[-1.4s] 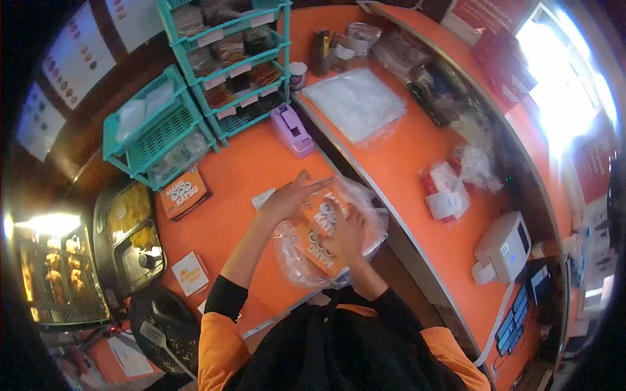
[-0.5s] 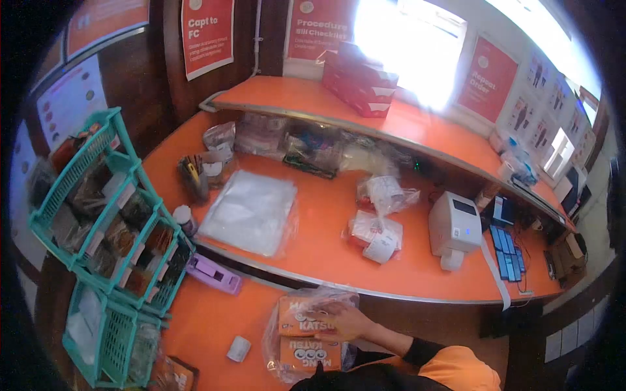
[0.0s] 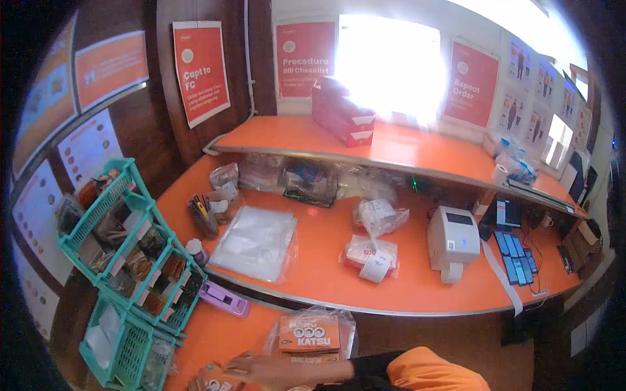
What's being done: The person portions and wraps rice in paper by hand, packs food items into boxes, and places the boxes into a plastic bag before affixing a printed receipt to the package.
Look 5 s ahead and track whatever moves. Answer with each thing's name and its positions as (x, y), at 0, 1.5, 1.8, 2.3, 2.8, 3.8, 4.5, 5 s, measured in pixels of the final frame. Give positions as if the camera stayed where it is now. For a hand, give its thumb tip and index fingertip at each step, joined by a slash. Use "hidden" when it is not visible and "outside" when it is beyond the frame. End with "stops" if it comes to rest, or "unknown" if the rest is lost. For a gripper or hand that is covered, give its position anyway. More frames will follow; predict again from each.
clear plastic bag: (311, 334) (309, 360) (309, 371) outside (316, 384) (311, 347) (311, 351) (312, 355)
orange katsu box: (215, 381) (305, 368) (302, 370) (298, 383) (301, 369) stops
small white box with orange lettering: outside outside outside outside outside (309, 335) (309, 331) (310, 326)
small white box with orange lettering: outside outside outside outside outside (339, 367) (309, 364) outside
left hand: (228, 386)/(200, 361) outside outside outside outside (355, 380)/(324, 356) (332, 382)/(304, 373) outside/(316, 385)
right hand: outside/(230, 372) (310, 388)/(297, 368) (307, 387)/(292, 372) outside outside (320, 317)/(315, 307) (319, 321)/(305, 307) (317, 315)/(306, 307)

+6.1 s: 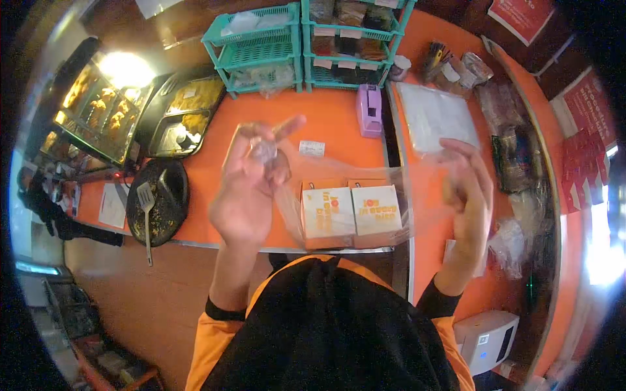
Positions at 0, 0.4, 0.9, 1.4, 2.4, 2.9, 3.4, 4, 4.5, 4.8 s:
clear plastic bag: (344, 203) (324, 183) (320, 193) stops
printed paper receipt: (312, 149) (312, 149) (312, 148) (270, 57) (224, 201) (220, 196) (222, 199) (210, 168) stops
left hand: (237, 163)/(268, 122) (272, 132)/(281, 139) (308, 150)/(311, 146) (273, 54)/(253, 10) (232, 227)/(219, 201) (226, 230)/(215, 193) (227, 234)/(217, 192) (209, 180)/(202, 164) (241, 222)/(245, 179) (294, 200)/(292, 170)
right hand: (461, 162)/(449, 145) (419, 168)/(401, 151) (463, 166)/(449, 164) (304, 68)/(324, 28) (227, 192)/(219, 174) (225, 228)/(226, 196) (230, 238)/(234, 210) (264, 257)/(266, 246) (351, 236)/(372, 214) (337, 201)/(352, 173)

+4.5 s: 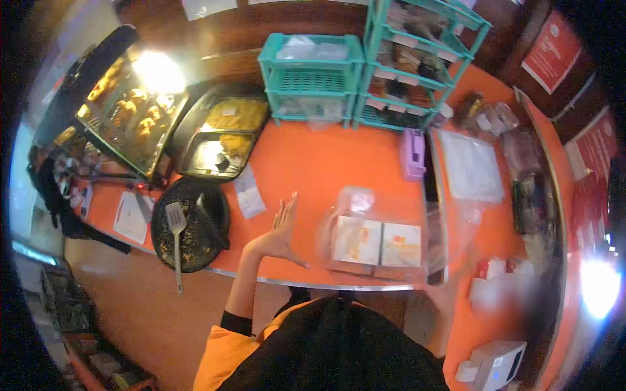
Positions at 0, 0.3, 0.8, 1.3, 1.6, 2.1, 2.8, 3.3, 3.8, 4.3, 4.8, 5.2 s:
clear plastic bag: (377, 238) (377, 235) (378, 237) (369, 239) (366, 239) (362, 235) (350, 237) (341, 229) (350, 230) (354, 231) (373, 231) (362, 231)
small white box with orange lettering: (401, 245) (401, 245) (414, 243) (402, 241) (404, 243) (395, 227) (390, 224) (386, 228) (381, 235) (382, 234) (390, 236) (388, 232)
bagged red box with receipt: (492, 283) (492, 283) (492, 283) (492, 283) (492, 283) (492, 283) (492, 283) (492, 283) (492, 283) (492, 281) (566, 319) (572, 301)
left hand: (302, 263)/(304, 219) (360, 246)/(360, 217) (368, 225)/(371, 215) (359, 250)/(366, 218) (375, 254)/(377, 230) (380, 240)/(381, 229) (351, 253)/(346, 235) (346, 224)/(336, 211) (363, 241)/(350, 230) (380, 227)/(362, 221) (403, 227)/(387, 216) (393, 226)/(379, 216)
right hand: (412, 281)/(427, 261) (402, 250)/(411, 223) (401, 247)/(412, 220) (389, 259)/(392, 238) (381, 247)/(374, 227) (394, 270)/(413, 240) (372, 243)/(360, 223) (337, 229)/(335, 213) (450, 257)/(466, 245) (499, 281)/(500, 280) (582, 322)/(581, 321) (580, 308)/(579, 313)

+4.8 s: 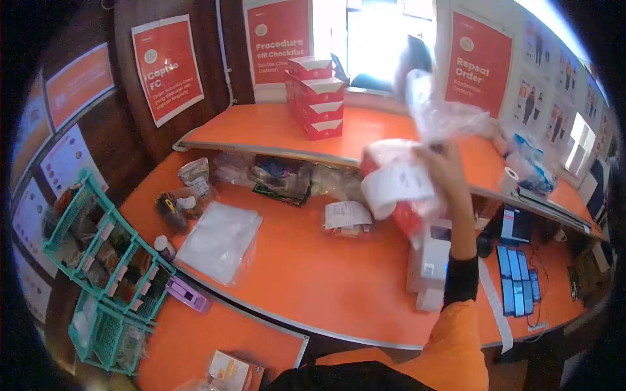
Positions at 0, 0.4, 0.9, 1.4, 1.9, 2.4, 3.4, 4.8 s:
clear plastic bag: (227, 374) (220, 383) (186, 387) (140, 364) outside outside outside outside
small white box with orange lettering: (229, 369) (222, 372) (165, 369) hidden hidden hidden hidden hidden
bagged red box with receipt: (399, 184) (404, 135) (402, 126) (402, 126) hidden hidden hidden hidden
left hand: (217, 364)/(209, 367) (212, 373)/(204, 375) (167, 382)/(157, 380) (71, 358)/(62, 347) outside outside (193, 389)/(194, 386) (187, 385)/(173, 388)
right hand: (416, 151)/(417, 149) (416, 123)/(423, 122) (304, 203)/(320, 179) (181, 365)/(160, 315) (200, 381)/(196, 385) (160, 245)/(158, 244) outside/(194, 390) (180, 381)/(180, 381)

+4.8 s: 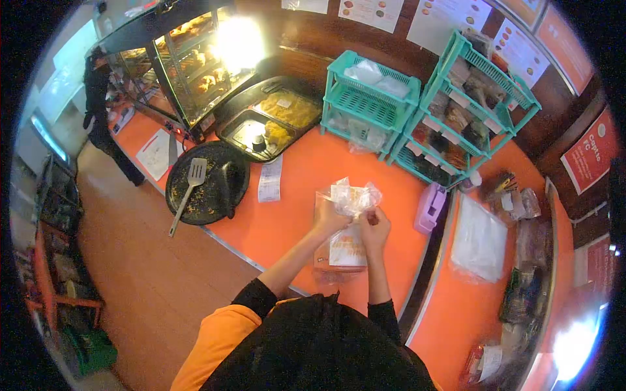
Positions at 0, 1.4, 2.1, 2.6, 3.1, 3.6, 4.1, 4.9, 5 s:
clear plastic bag: (344, 227) (343, 230) (354, 219) (352, 214) stops
printed paper receipt: (270, 180) (270, 180) (270, 180) (286, 203) (311, 293) (344, 378) outside outside outside
left hand: (355, 218)/(344, 197) (355, 217)/(345, 210) (321, 211)/(322, 202) (281, 210)/(287, 198) (273, 302)/(301, 297) (338, 376)/(357, 382) outside outside outside
right hand: (363, 214)/(363, 214) (358, 225)/(360, 220) (376, 246)/(370, 234) (328, 279)/(329, 277) (330, 290)/(352, 292) outside outside outside outside

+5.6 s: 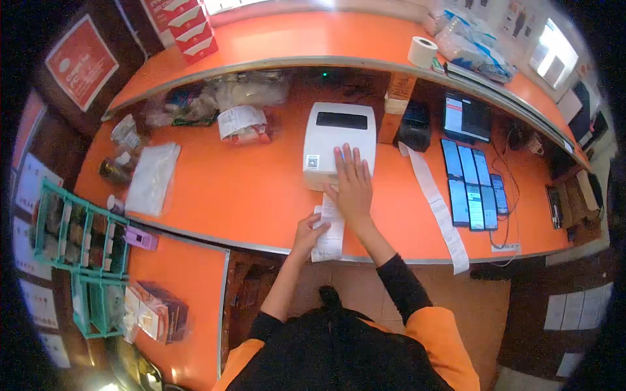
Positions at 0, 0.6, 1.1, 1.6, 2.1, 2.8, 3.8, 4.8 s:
printed paper receipt: (328, 239) (328, 223) (324, 222) (295, 226) (227, 292) (157, 342) (139, 308) (150, 307)
small white sticker label: hidden (333, 194) (328, 191) (346, 182) (192, 259) (136, 310) (123, 293) (135, 290)
left hand: (329, 223)/(329, 216) (330, 204)/(327, 197) (327, 208)/(325, 198) (296, 232)/(295, 212) (224, 286)/(217, 259) (157, 342)/(151, 342) (144, 315)/(141, 313) (170, 324)/(169, 322)
right hand: (327, 178)/(337, 147) (332, 200)/(335, 193) (328, 199)/(331, 195) (348, 190)/(351, 186) (190, 246)/(187, 230) (134, 313)/(136, 307) (123, 296)/(123, 293) (130, 294)/(133, 291)

